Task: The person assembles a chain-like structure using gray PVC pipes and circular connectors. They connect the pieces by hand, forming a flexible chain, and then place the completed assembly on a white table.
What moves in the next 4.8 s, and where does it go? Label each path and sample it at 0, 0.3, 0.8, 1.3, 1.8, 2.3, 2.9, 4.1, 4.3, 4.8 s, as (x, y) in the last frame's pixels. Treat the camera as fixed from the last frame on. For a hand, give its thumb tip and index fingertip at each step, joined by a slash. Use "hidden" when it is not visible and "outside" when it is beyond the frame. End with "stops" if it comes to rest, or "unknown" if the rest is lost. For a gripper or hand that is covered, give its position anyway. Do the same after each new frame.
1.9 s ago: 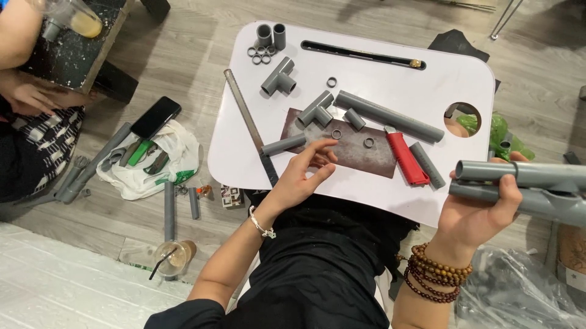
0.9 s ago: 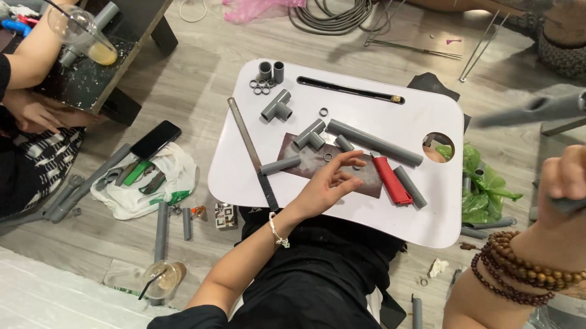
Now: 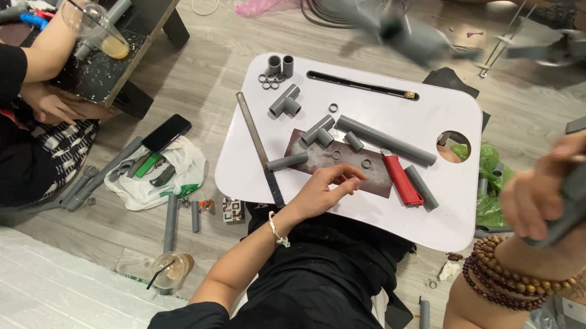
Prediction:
gray PVC nunchaku with ring chain: (563, 146) (540, 179) (563, 156) (549, 195) (543, 105) (534, 130) (519, 116) (428, 143) (431, 141) (379, 147)
left hand: (358, 181)/(365, 182) (353, 180)/(359, 183) (347, 177)/(354, 181) (344, 177)/(350, 180) (344, 177)/(351, 181) (339, 173)/(347, 166) (340, 200)/(305, 123) (280, 183)/(311, 150) (255, 201)/(320, 144) (349, 183)/(334, 147)
right hand: (583, 185)/(552, 156) (557, 145)/(543, 134) (583, 164)/(539, 142) (568, 157)/(544, 156) (522, 157)/(496, 134) (557, 128)/(537, 114) (544, 148)/(523, 135) (470, 178)/(463, 171) (475, 183)/(469, 159) (411, 177)/(399, 149)

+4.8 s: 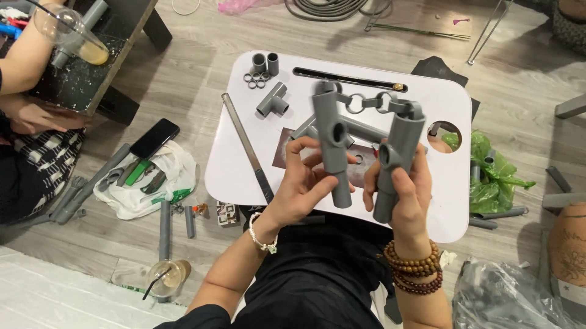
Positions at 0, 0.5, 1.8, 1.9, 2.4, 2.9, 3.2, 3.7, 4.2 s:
gray PVC nunchaku with ring chain: (366, 142) (371, 155) (398, 165) (398, 167) (396, 164) (406, 162) (404, 161) (382, 148) (372, 143)
short gray PVC pipe: hidden hidden hidden hidden (300, 215) (251, 169) (264, 140) (273, 149) (272, 150)
left hand: (338, 180)/(321, 144) (347, 194)/(341, 139) (337, 242)/(344, 233) (332, 256)/(339, 246) (301, 225)/(300, 211) (258, 182)/(259, 157) (267, 154)/(264, 131) (276, 157)/(272, 137) (278, 158)/(273, 137)
right hand: (400, 171)/(387, 143) (374, 167)/(366, 151) (391, 175)/(390, 161) (395, 174)/(394, 161) (397, 168)/(396, 151) (410, 167)/(408, 148) (408, 169)/(406, 149) (381, 164)/(384, 139) (373, 157)/(374, 136)

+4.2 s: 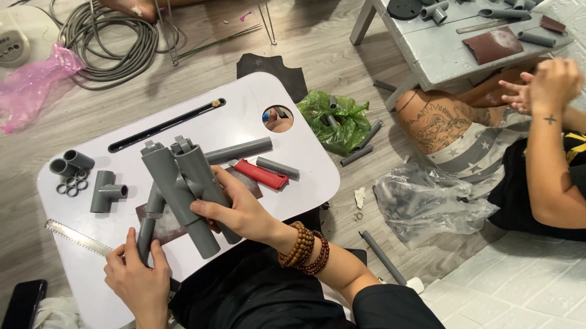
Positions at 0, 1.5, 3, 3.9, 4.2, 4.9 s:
gray PVC nunchaku with ring chain: (188, 192) (246, 41) outside (220, 11) (141, 50) (202, 47)
right hand: (193, 205)/(191, 182) (227, 30)/outside outside (199, 25)/(198, 9) (115, 76)/(114, 22) (173, 48)/(174, 36)

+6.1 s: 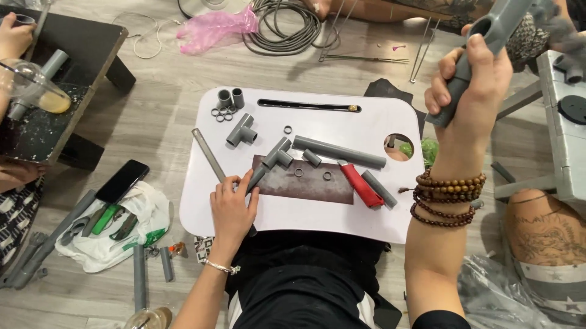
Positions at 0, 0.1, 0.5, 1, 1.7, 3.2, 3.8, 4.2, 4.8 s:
gray PVC nunchaku with ring chain: (481, 46) (483, 49) (461, 66) (474, 63) (464, 70) (338, 171) (319, 176) (311, 179) (309, 185)
left hand: (255, 190)/(250, 173) (256, 190)/(249, 173) (255, 190)/(249, 173) (251, 189)/(247, 174) (302, 206)/(240, 169) (332, 186)/(332, 168) (312, 189)/(308, 180) (306, 197)/(304, 168) (314, 207)/(299, 179)
right hand: (476, 40)/(463, 37) (472, 45)/(463, 40) (445, 69)/(442, 56) (452, 67)/(446, 56) (461, 110)/(453, 81) (350, 192)/(350, 173) (346, 199)/(341, 165) (337, 203)/(330, 166) (342, 207)/(332, 172)

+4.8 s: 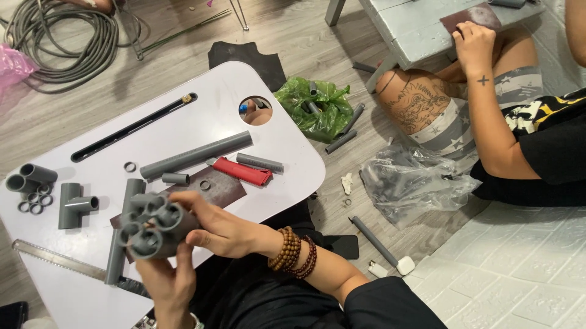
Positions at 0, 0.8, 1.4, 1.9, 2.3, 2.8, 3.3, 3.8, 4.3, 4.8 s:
gray PVC nunchaku with ring chain: (156, 228) (170, 236) (176, 236) (185, 233) (185, 232) (179, 237) (186, 234) (184, 205) (154, 236) (167, 232)
left hand: (187, 239)/(153, 222) (198, 234)/(173, 227) (204, 235)/(182, 231) (204, 238)/(184, 229) (202, 243)/(182, 230) (200, 246)/(187, 227) (201, 240)/(198, 229) (186, 243)/(180, 249) (168, 273)/(166, 272) (171, 266)/(168, 268)
right hand: (191, 236)/(170, 199) (171, 259)/(180, 209) (178, 258)/(184, 201) (205, 241)/(194, 209) (210, 236)/(195, 214) (202, 245)/(192, 214) (207, 241)/(196, 213) (224, 224)/(214, 197) (214, 237)/(216, 225) (213, 245)/(211, 224)

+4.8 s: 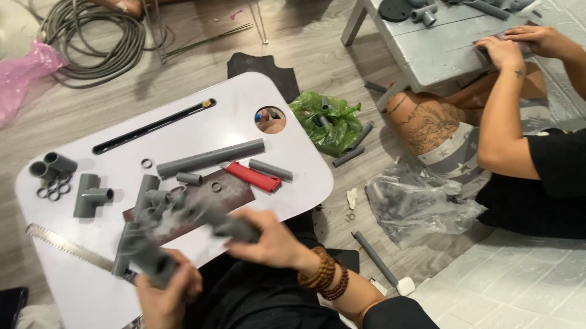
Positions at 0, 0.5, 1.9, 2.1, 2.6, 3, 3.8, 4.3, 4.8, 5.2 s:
gray PVC nunchaku with ring chain: (183, 228) (206, 220) (180, 235) (185, 247) (181, 248) (171, 248) (177, 248) (179, 248) (183, 251) (183, 256)
left hand: (183, 263)/(179, 264) (208, 257)/(201, 254) (172, 260)/(181, 240) (196, 256)/(188, 244) (196, 259)/(181, 237) (189, 261)/(182, 237) (188, 260)/(197, 239) (189, 259)/(198, 249) (174, 258)/(186, 244) (173, 258)/(190, 244)
right hand: (226, 245)/(225, 224) (229, 237)/(227, 218) (217, 251)/(210, 234) (201, 262)/(197, 234) (196, 264)/(191, 235) (195, 270)/(188, 237) (201, 270)/(193, 229) (200, 270)/(193, 231) (369, 150)/(346, 147) (453, 84)/(445, 69)

